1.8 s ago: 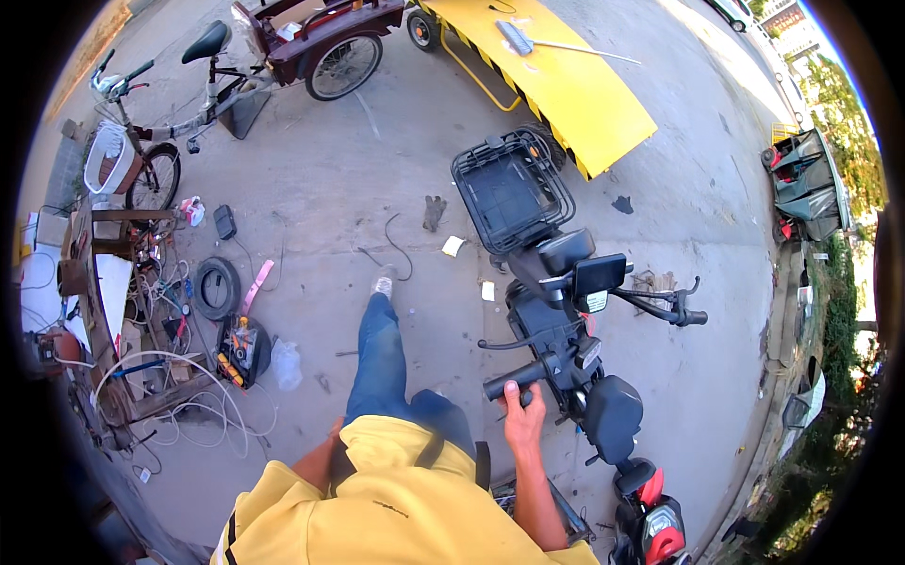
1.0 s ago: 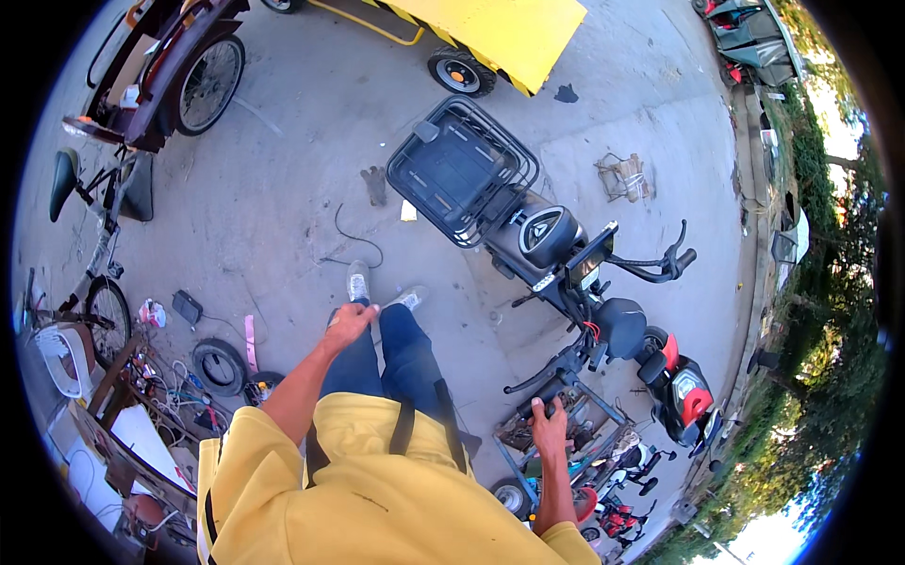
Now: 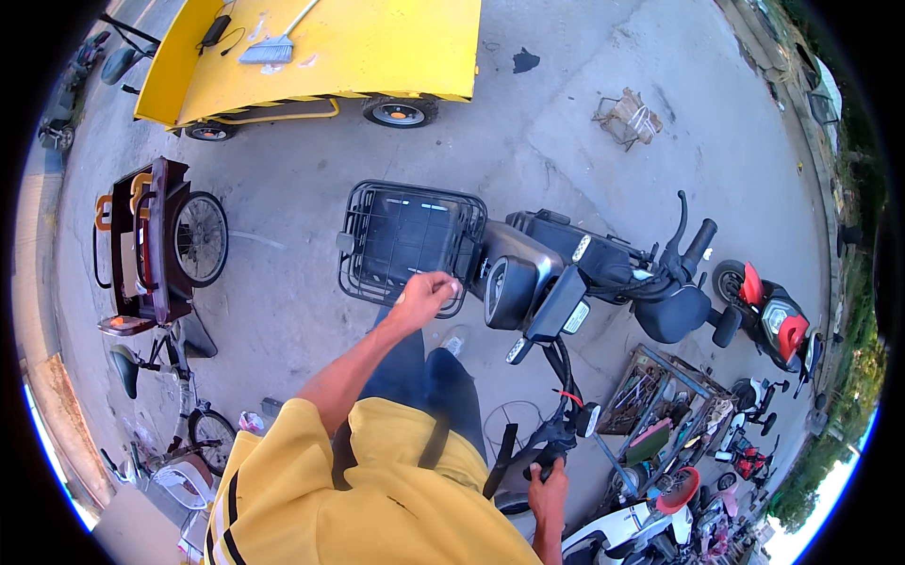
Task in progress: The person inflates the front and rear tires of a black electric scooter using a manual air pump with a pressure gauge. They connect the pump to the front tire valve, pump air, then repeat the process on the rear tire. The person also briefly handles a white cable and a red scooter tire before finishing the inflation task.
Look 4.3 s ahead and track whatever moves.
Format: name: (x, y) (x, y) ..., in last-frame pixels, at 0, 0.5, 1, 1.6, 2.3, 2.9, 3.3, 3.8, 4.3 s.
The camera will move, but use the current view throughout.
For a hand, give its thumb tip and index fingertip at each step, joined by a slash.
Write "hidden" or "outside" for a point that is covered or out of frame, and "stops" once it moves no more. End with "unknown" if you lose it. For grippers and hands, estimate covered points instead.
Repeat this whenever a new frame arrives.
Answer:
black electric scooter with front basket: (552, 275) (534, 283) (531, 298) (534, 299) (527, 306) (545, 278) (558, 275) (561, 268) (556, 263)
left hand: (454, 288)/(455, 290) (492, 191)/(489, 192) (495, 235)/(469, 229) (556, 263)/(544, 266) (552, 253)/(537, 259) (540, 318)/(527, 317) (529, 326)/(522, 327) (488, 317)/(474, 316) (307, 355)/(311, 361)
right hand: (536, 467)/(548, 462) (529, 487)/(536, 484) (525, 502)/(534, 492) (517, 506)/(526, 501) (527, 487)/(535, 484) (534, 469)/(557, 457) (542, 455)/(562, 447) (543, 444)/(563, 440) (550, 437)/(569, 432)

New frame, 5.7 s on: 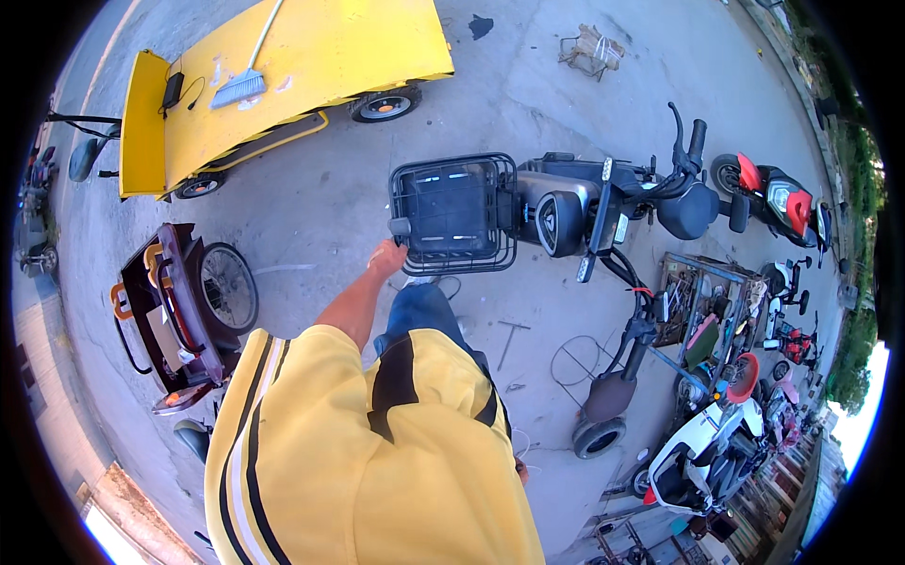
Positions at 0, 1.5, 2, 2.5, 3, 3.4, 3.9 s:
small black handheld item: hidden (556, 451) (518, 446) (506, 451) (493, 464) (541, 468) (643, 411)
left hand: (405, 247)/(395, 252) (394, 251)/(402, 263) (413, 285)/(429, 279) (579, 398)/(579, 403) (633, 342)/(628, 347) (736, 334)/(729, 331) (639, 402)/(635, 396)
right hand: (505, 461)/(508, 460) (540, 445)/(544, 444) (508, 441)/(512, 441) (505, 446)/(500, 448) (495, 458)/(489, 460) (542, 461)/(539, 462) (647, 425)/(643, 420)

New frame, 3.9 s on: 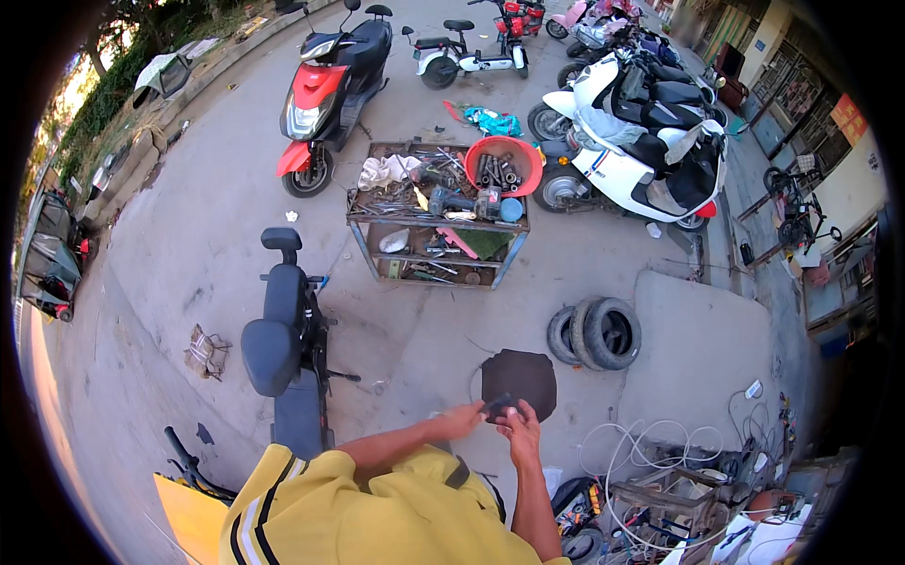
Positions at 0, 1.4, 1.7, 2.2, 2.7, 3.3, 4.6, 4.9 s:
white air hose with black inflator tip: (643, 473) (643, 473) (643, 473) (643, 473) (643, 473) (643, 473) (661, 492) (691, 492)
left hand: (483, 416)/(482, 410) (440, 445)/(439, 440) (522, 455)/(518, 456) (560, 442)/(556, 442) (580, 430)/(575, 434) (642, 412)/(639, 413) (702, 478)/(704, 477) (736, 475)/(736, 475)
right hand: (515, 410)/(515, 404) outside outside/(421, 564) (466, 562)/(467, 562) outside outside (542, 562)/(531, 559) outside/(535, 563)

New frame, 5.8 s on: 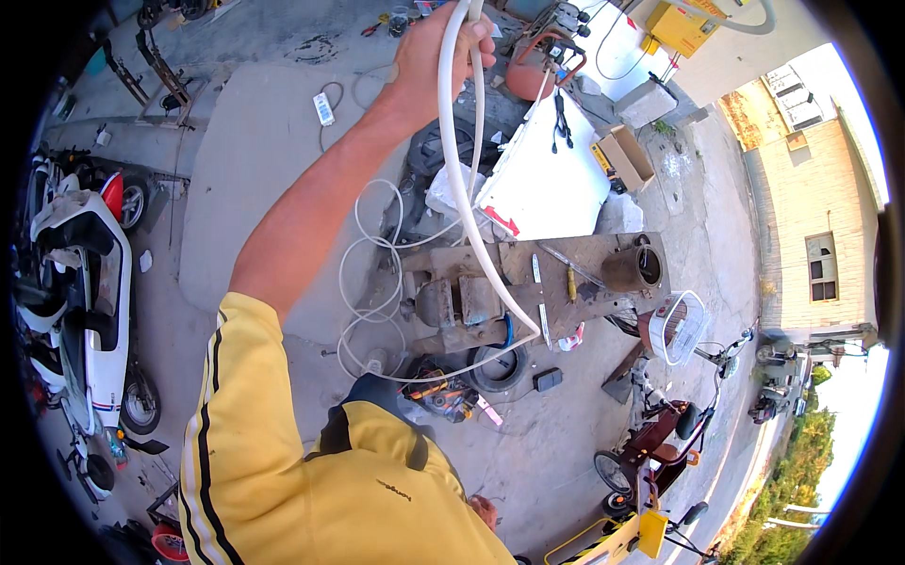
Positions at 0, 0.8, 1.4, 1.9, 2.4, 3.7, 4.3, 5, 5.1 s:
white air hose with black inflator tip: (450, 127) outside (394, 11) (300, 100) (398, 296) (248, 358) (307, 391) (300, 392) (275, 410)
right hand: (473, 500)/(473, 496) (478, 313)/(506, 277) (455, 168)/(456, 170) (495, 178)/(498, 179) (520, 78)/(515, 74) outside outside/(310, 561) (333, 475)/(330, 454) (337, 473)/(331, 452)

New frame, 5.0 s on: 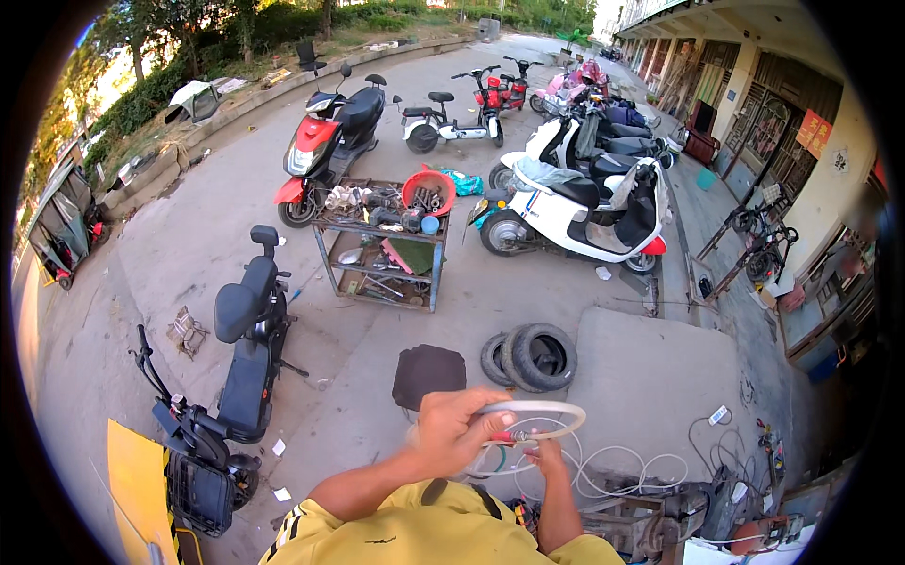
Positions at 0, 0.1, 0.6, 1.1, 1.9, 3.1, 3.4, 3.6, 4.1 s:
white air hose with black inflator tip: (537, 410) (526, 384) (542, 374) (535, 452) (643, 447) (489, 451) (506, 461) (498, 461) (480, 465)
left hand: (509, 415)/(508, 402) (504, 405)/(501, 393) (536, 410)/(535, 405) (563, 462)/(559, 450) (488, 430)/(488, 408) (447, 403)/(462, 423) (465, 407)/(475, 432) (467, 412)/(474, 436) (448, 419)/(454, 441)
right hand: (537, 431)/(540, 431) (536, 435)/(543, 433) (563, 461)/(565, 459) (580, 437)/(560, 439) (728, 423)/(724, 412) (531, 481)/(526, 473) (555, 478)/(552, 466) (634, 502)/(634, 491) (754, 564)/outside

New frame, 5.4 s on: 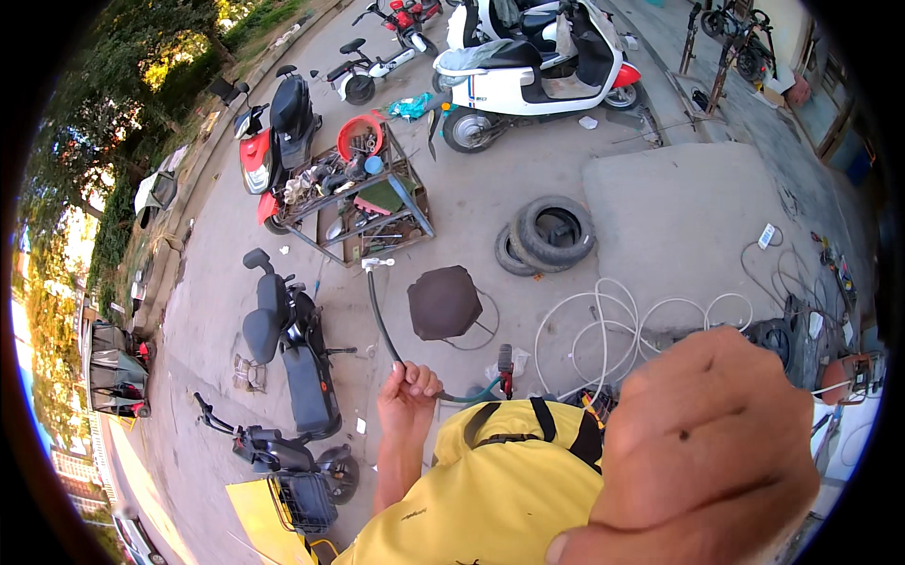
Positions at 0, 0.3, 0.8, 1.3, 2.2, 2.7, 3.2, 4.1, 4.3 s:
white air hose with black inflator tip: (441, 395) (444, 393) (441, 389) (405, 373) (392, 375) (343, 366) (303, 350) (281, 351) (294, 343)
left hand: (396, 361)/(409, 382) (397, 359)/(408, 378) (399, 353)/(412, 374) (392, 364)/(405, 384) (385, 374)/(397, 392) (338, 368)/(348, 385) (301, 357)/(314, 372) (305, 370)/(317, 374) (315, 360)/(327, 363)
right hand: outside/(577, 531) (468, 497)/(526, 496) outside/(536, 552) outside (307, 507)/(355, 510) (193, 382)/(207, 384) (294, 307)/(303, 308) (247, 294)/(243, 298) (260, 282)/(259, 284)

